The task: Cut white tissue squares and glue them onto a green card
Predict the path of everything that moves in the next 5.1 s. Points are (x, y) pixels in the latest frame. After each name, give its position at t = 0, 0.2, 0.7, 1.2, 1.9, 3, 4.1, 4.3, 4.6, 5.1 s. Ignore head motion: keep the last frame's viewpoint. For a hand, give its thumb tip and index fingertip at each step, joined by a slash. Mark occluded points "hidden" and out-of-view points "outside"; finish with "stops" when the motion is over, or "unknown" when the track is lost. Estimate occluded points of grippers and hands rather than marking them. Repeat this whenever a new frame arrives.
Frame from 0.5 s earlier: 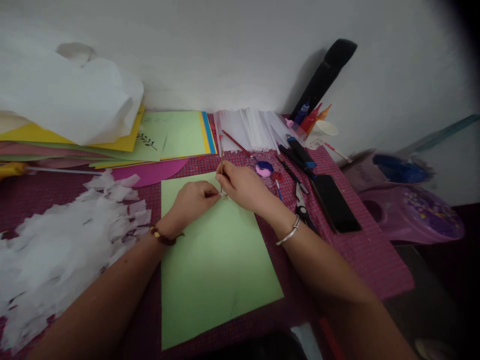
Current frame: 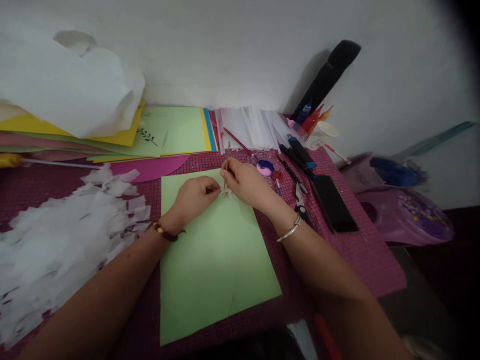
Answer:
thin wooden stick: (227, 167) (226, 168) (226, 168) (246, 152) (238, 176) (241, 174) (239, 169) stops
left hand: (217, 190)/(218, 195) (217, 190)/(219, 195) (218, 189)/(219, 195) (220, 188)/(220, 190) (208, 178)/(208, 183) (125, 176)/(130, 177) (203, 197)/(208, 200) (213, 191)/(218, 196) (213, 197)/(219, 198) (216, 196)/(219, 196)
right hand: (223, 170)/(222, 173) (224, 170)/(222, 172) (223, 172)/(220, 174) (236, 154)/(235, 161) (231, 180)/(229, 182) (233, 181)/(231, 181) (231, 176)/(230, 178) stops

